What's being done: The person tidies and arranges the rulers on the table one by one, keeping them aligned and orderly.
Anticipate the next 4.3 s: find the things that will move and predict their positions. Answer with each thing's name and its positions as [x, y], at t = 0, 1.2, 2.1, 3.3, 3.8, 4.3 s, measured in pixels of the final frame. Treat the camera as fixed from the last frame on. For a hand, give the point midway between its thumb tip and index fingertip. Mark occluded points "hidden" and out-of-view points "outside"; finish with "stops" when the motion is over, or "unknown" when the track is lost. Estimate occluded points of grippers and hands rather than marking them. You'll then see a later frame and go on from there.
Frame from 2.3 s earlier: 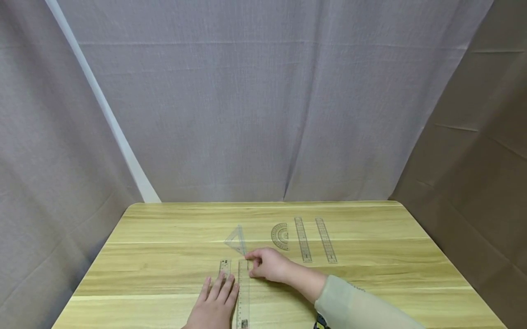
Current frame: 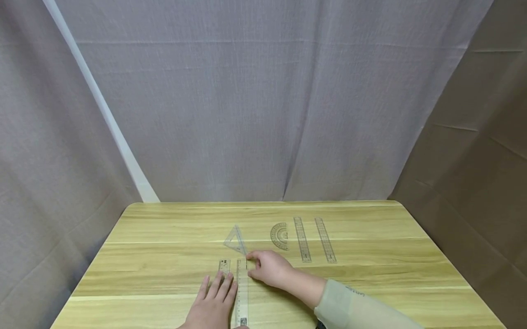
left hand: [253, 302] [255, 289] [256, 273] [256, 266] [265, 256] unknown
right hand: [256, 264] [258, 263] [280, 258] [301, 252] [307, 245] [310, 238]

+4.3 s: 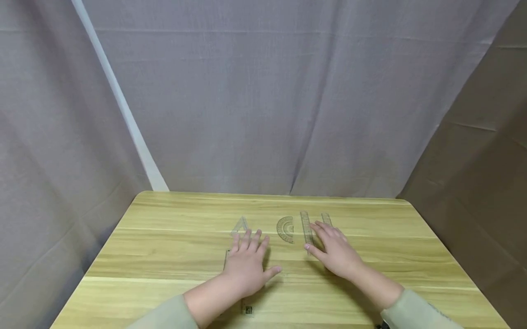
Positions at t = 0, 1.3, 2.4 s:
right hand: [316, 234] [321, 221] [320, 214]

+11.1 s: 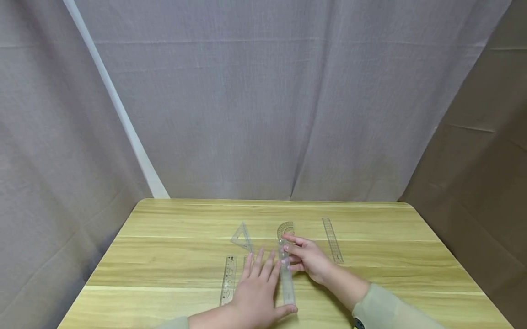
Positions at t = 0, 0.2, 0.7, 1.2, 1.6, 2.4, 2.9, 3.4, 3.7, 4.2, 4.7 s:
clear straight ruler: [287, 272] [285, 275] [279, 285] [276, 289] [274, 289] [271, 289] stops
left hand: [298, 281] [296, 283] [290, 293] [286, 297] [284, 298] [282, 299] [279, 298] unknown
right hand: [292, 241] [290, 243] [284, 251] [281, 255] [280, 256] [278, 257] stops

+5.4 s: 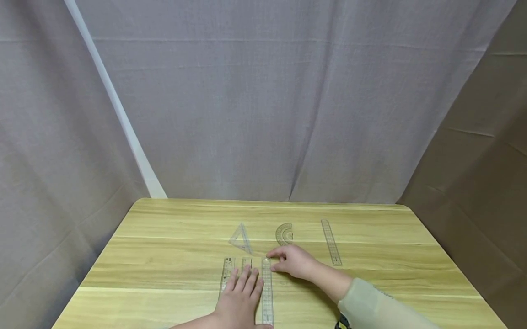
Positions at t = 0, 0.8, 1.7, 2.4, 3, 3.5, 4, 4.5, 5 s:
left hand: [278, 301] [277, 300] [275, 282] [266, 266] unknown
right hand: [277, 261] [277, 261] [279, 254] [295, 256] [306, 259] [307, 261] [311, 258] [319, 249] [327, 241]

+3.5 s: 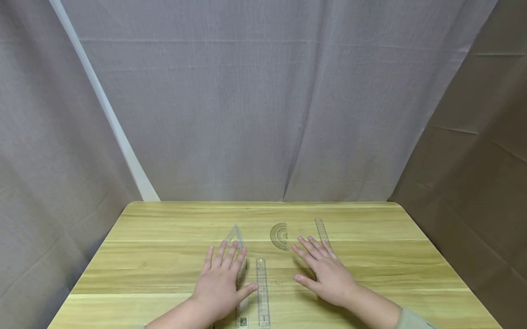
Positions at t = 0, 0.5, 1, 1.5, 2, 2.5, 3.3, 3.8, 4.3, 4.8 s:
right hand: [302, 259] [305, 257] [314, 247] [321, 240] [328, 230] unknown

